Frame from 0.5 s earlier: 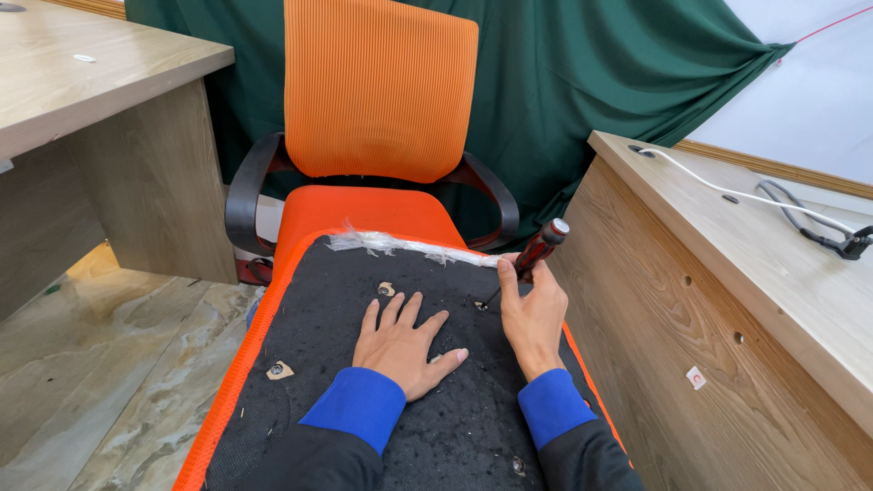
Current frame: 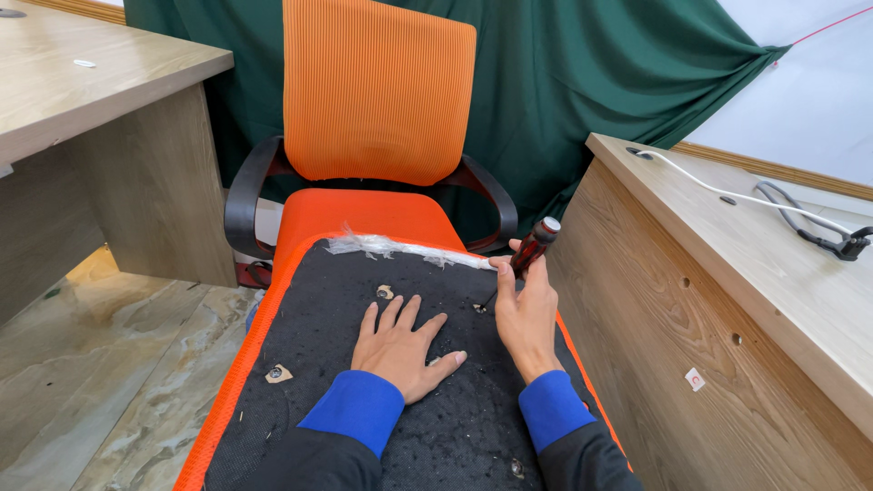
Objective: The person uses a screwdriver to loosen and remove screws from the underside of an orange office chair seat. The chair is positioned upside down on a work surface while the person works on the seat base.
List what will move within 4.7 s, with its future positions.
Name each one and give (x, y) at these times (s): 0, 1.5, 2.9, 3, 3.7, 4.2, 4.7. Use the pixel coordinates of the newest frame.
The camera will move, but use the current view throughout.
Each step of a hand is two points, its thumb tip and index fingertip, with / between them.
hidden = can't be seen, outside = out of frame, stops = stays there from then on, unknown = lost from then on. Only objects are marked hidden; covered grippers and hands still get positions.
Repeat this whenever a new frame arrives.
red and black screwdriver: (524, 258) (513, 257) (512, 258) (512, 258) (506, 259) (517, 261) (540, 271)
left hand: (464, 357)/(440, 315) (463, 356)/(440, 315) (463, 357)/(439, 315) (463, 357)/(439, 315) (462, 357)/(440, 316) (452, 340)/(419, 301) (399, 313)/(368, 283)
right hand: (505, 266)/(518, 244) (492, 265)/(506, 243) (488, 267)/(495, 262) (487, 267)/(495, 263) (487, 266)/(491, 262) (495, 262)/(498, 262) (529, 269)/(509, 277)

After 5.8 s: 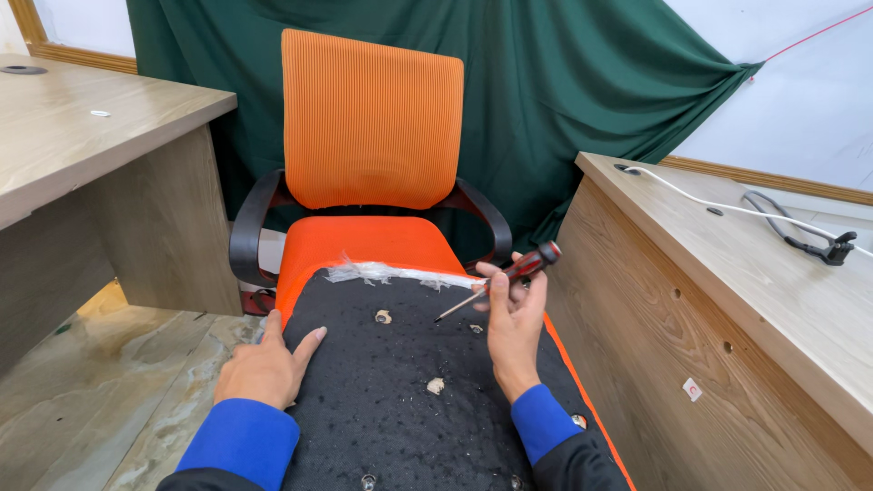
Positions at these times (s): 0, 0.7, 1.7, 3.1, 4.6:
red and black screwdriver: (507, 276) (425, 238) (421, 260) (408, 259) (419, 280)
left hand: (322, 330)/(270, 311) (367, 358)/(348, 325) (370, 358)/(349, 325) (403, 359)/(352, 324) (392, 356)/(358, 324)
right hand: (499, 273)/(513, 255) (414, 239)/(460, 186) (403, 267)/(448, 217) (438, 220)/(419, 222) (418, 259)/(418, 262)

